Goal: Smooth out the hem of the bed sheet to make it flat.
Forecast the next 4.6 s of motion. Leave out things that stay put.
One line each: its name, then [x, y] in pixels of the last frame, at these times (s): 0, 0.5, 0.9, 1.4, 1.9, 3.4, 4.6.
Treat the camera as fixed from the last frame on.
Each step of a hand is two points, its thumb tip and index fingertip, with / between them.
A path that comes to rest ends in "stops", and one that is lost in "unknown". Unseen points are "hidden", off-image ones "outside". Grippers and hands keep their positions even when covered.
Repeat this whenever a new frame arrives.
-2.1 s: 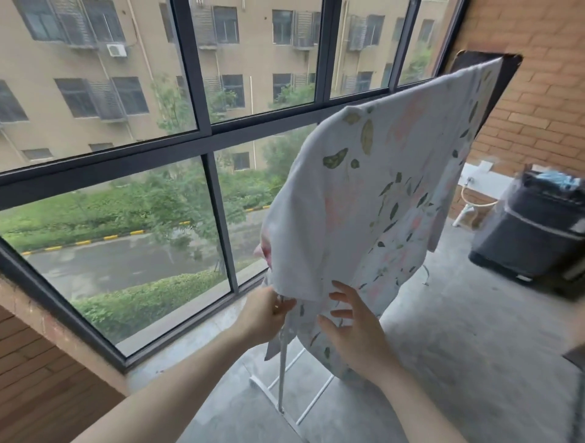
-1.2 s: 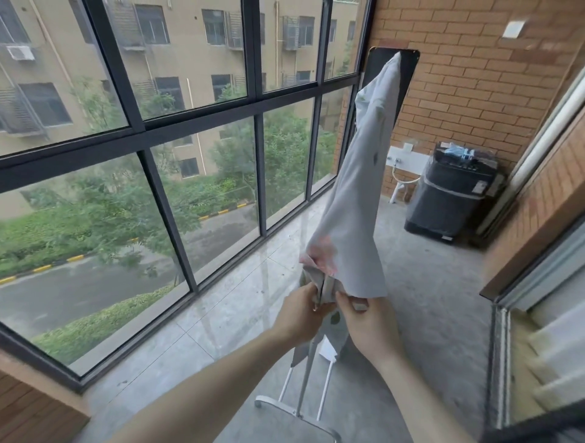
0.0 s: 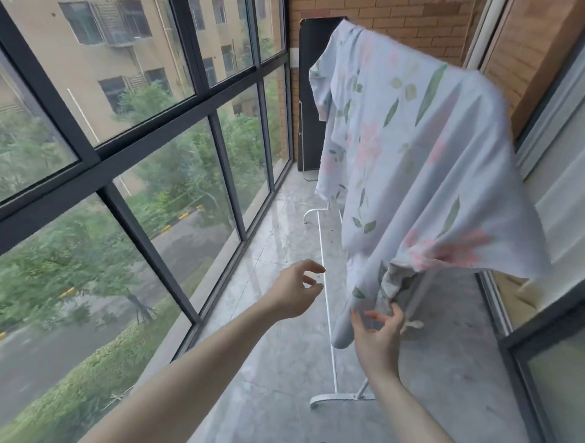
pale blue floral bed sheet: [411, 164] [411, 164] [411, 164] [411, 164] [411, 164] [397, 182] [381, 224]
left hand: [317, 280]/[323, 268] [313, 263]/[318, 256] [306, 241]/[312, 237] [326, 227]/[327, 222] [352, 221]/[355, 214] [338, 209]/[331, 210] [336, 224]/[333, 223]
right hand: [352, 309]/[388, 301] [322, 320]/[342, 324] [305, 284]/[312, 291] [329, 284]/[330, 294] [350, 281]/[342, 295] [328, 311]/[317, 310] [332, 347]/[318, 347]

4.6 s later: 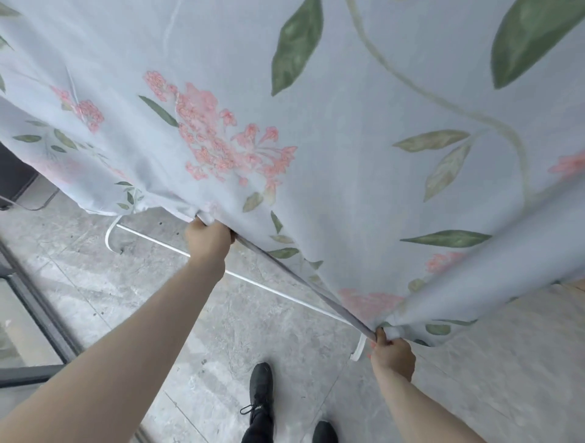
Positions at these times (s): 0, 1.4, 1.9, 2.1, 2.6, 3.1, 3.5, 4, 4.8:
pale blue floral bed sheet: [306, 146] [242, 164] [226, 171] [226, 163] [228, 132] [229, 119] [117, 60] [199, 56] [199, 56]
left hand: [225, 218]/[222, 223] [293, 344]/[292, 373] [278, 355]/[293, 372] [263, 321]/[259, 317] [205, 227]/[195, 235] [207, 262]/[196, 283] [127, 286]/[121, 278] outside outside
right hand: [381, 328]/[374, 349] [264, 331]/[283, 333] [292, 282]/[319, 306] [300, 298]/[327, 319] [316, 312]/[335, 337] [313, 312]/[325, 322] [209, 313]/[224, 307] outside outside

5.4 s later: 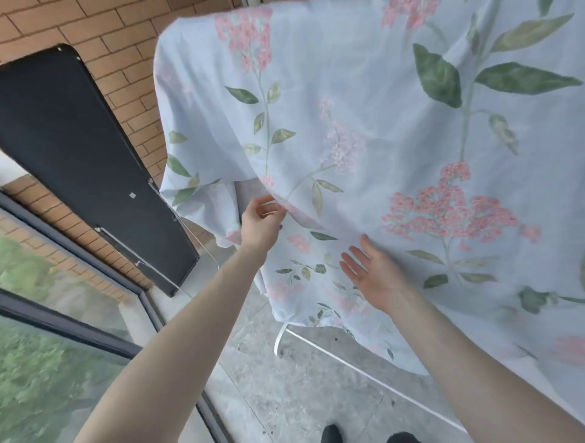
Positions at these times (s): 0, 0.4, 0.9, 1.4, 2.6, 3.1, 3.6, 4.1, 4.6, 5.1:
pale blue floral bed sheet: [393, 174] [387, 184] [388, 191] [383, 192] [359, 184] [362, 189] [370, 198] [374, 207] [384, 199] [374, 194]
left hand: [279, 210]/[271, 201] [296, 207]/[302, 196] [276, 246]/[279, 241] [241, 184]/[243, 186] [242, 187]/[257, 190] unknown
right hand: [358, 235]/[353, 240] [378, 252]/[373, 253] [359, 269]/[352, 288] [353, 273]/[349, 284] [347, 220]/[345, 225] [349, 243]/[340, 256] [340, 265]/[328, 303] [352, 282]/[345, 319] [349, 309]/[348, 335] [345, 319]/[345, 341]

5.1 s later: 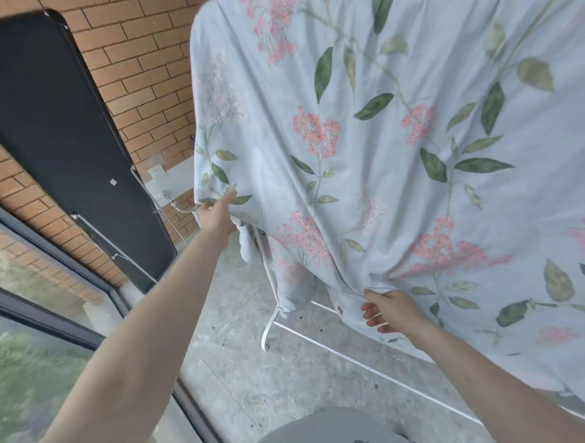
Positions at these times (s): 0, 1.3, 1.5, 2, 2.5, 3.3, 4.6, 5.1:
pale blue floral bed sheet: [393, 174] [373, 177] [368, 177] [390, 174] [394, 174] [404, 170] [413, 174] [425, 172]
left hand: [238, 190]/[224, 200] [209, 235]/[220, 218] [261, 230]/[263, 234] [343, 260]/[333, 252] [334, 202]/[332, 213] [389, 256]/[387, 256] [406, 216]/[388, 243] [410, 201]/[395, 235]
right hand: [364, 290]/[364, 310] [381, 303]/[382, 316] [376, 303]/[373, 292] [394, 242]/[389, 237] [404, 271]/[405, 289] [441, 263]/[446, 253] [460, 259]/[467, 260] [486, 322]/[515, 281]

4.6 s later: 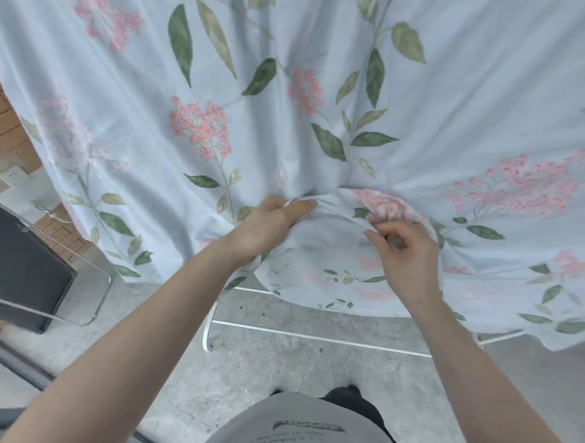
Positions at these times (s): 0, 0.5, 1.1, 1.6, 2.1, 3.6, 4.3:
pale blue floral bed sheet: [315, 155] [326, 151] [353, 151] [383, 158] [421, 172] [499, 213] [514, 216]
left hand: [314, 202]/[301, 233] [313, 188]/[304, 227] [320, 243]/[334, 227] [474, 305]/[463, 293] [455, 302]/[460, 308] [489, 358]/[479, 350] [481, 381]/[465, 399]
right hand: [369, 234]/[375, 234] [396, 285]/[414, 243] [494, 231]/[482, 239] [461, 254]/[451, 227] [507, 324]/[473, 331] outside [560, 369]/[546, 389]

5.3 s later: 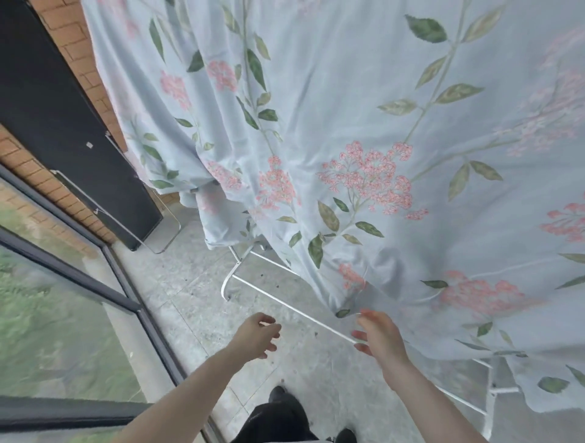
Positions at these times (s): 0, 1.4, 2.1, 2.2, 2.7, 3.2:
pale blue floral bed sheet: [366, 169] [266, 120] [233, 114] [236, 115] [235, 110] [247, 112]
left hand: [278, 327]/[274, 324] [140, 160]/[145, 166] [100, 135]/[107, 131] [103, 125]/[110, 110] [144, 165]/[134, 161] [176, 178]/[181, 176]
right hand: [358, 317]/[358, 313] [219, 179]/[223, 191] [184, 146]/[176, 141] [187, 149]/[182, 148] [147, 110]/[137, 99] [148, 80]/[134, 66]

